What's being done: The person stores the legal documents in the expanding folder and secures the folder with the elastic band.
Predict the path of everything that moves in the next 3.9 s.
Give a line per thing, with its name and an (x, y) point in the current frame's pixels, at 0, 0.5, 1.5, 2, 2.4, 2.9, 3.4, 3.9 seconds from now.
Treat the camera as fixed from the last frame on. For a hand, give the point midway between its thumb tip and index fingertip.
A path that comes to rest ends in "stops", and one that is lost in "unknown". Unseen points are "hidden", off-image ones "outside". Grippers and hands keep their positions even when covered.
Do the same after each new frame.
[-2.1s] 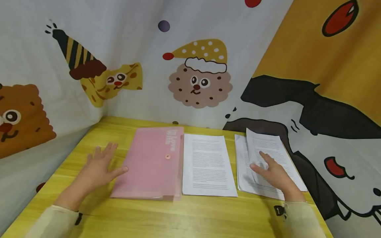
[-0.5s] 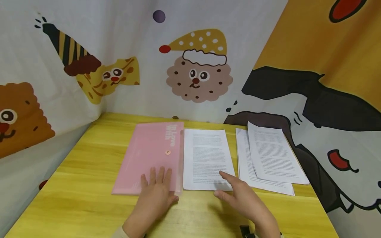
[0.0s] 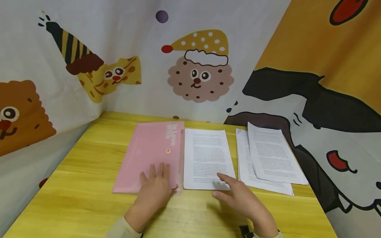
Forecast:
left hand: (172, 177) (169, 169) (164, 164) (169, 157) (171, 154) (169, 149) (144, 133) (139, 133)
right hand: (216, 184) (217, 184) (218, 180) (215, 179) (221, 161) (227, 148) (226, 149) (231, 146)

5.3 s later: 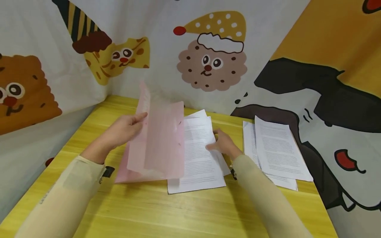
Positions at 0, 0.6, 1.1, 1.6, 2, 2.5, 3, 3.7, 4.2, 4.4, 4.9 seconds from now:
pink expanding folder: (155, 141) (159, 143) (156, 146) (157, 148) (157, 149) (156, 155) (158, 155) stops
white printed document stack: (197, 152) (208, 147) (200, 140) (232, 129) (216, 154) (199, 145) (191, 146) (188, 146) (184, 146) stops
left hand: (145, 118) (155, 122) (153, 123) (156, 124) (162, 125) (173, 130) (177, 129) (177, 128) (176, 126) (176, 126) (180, 129)
right hand: (211, 138) (222, 146) (211, 142) (255, 128) (233, 137) (222, 132) (208, 134) (201, 140) (195, 138) (193, 138) (189, 141)

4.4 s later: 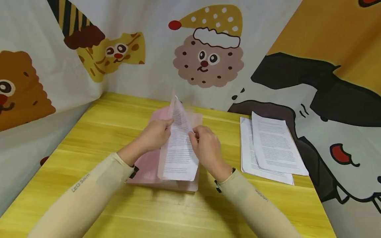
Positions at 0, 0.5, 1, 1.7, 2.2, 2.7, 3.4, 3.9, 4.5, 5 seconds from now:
pink expanding folder: (156, 153) (157, 154) (162, 155) (165, 154) (171, 150) (173, 145) (167, 146) (165, 147) stops
white printed document stack: (180, 144) (180, 146) (179, 145) (176, 143) (175, 141) (171, 138) (169, 141) (169, 141) stops
white printed document stack: (276, 145) (276, 145) (276, 145) (276, 145) (276, 145) (276, 145) (272, 142) (268, 142) (224, 146) (211, 151)
left hand: (172, 123) (177, 126) (176, 126) (174, 123) (171, 122) (162, 122) (158, 127) (157, 127) stops
right hand: (190, 135) (186, 138) (184, 133) (187, 129) (210, 132) (291, 141) (287, 148) (293, 149) (248, 138) (227, 140)

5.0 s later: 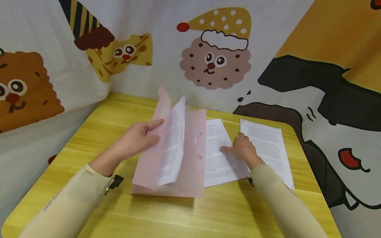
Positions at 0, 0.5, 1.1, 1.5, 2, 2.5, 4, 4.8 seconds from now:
pink expanding folder: (170, 149) (170, 150) (169, 150) (168, 151) (171, 152) (167, 151) (166, 153) (176, 157)
white printed document stack: (173, 143) (172, 144) (172, 144) (171, 143) (176, 145) (175, 144) (177, 149) (186, 151)
white printed document stack: (219, 153) (217, 153) (218, 156) (223, 159) (254, 140) (243, 159) (223, 145) (206, 135)
left hand: (162, 129) (162, 130) (161, 130) (159, 129) (166, 131) (165, 130) (169, 133) (176, 134)
right hand: (232, 142) (226, 147) (224, 138) (228, 148) (262, 128) (249, 141) (229, 131) (194, 142)

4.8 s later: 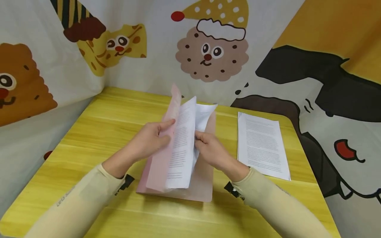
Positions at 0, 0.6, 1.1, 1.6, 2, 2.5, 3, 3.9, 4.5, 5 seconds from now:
pink expanding folder: (173, 152) (174, 157) (176, 151) (178, 150) (164, 140) (160, 139) (155, 139) (163, 140) (171, 147) (174, 147)
white printed document stack: (183, 145) (185, 150) (181, 144) (180, 142) (160, 132) (155, 131) (147, 131) (158, 132) (182, 143) (185, 143)
white printed document stack: (202, 129) (201, 130) (199, 143) (198, 141) (174, 129) (170, 129) (165, 124) (176, 131) (199, 136) (203, 136)
white printed document stack: (262, 145) (262, 145) (262, 145) (262, 145) (262, 145) (263, 146) (253, 129) (253, 171) (234, 142) (236, 140)
left hand: (172, 129) (175, 133) (171, 128) (167, 127) (151, 123) (148, 122) (144, 121) (152, 121) (170, 127) (174, 125)
right hand: (191, 136) (188, 143) (221, 134) (220, 133) (284, 140) (281, 147) (274, 124) (259, 138) (242, 124) (244, 123)

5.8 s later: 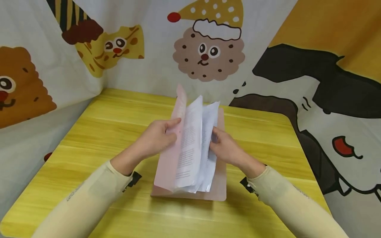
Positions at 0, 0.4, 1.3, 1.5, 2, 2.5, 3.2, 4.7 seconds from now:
pink expanding folder: (182, 149) (179, 152) (172, 151) (172, 151) (172, 149) (172, 143) (168, 139) (179, 151)
left hand: (178, 127) (182, 127) (189, 154) (189, 159) (189, 173) (199, 169) (204, 171) (202, 186)

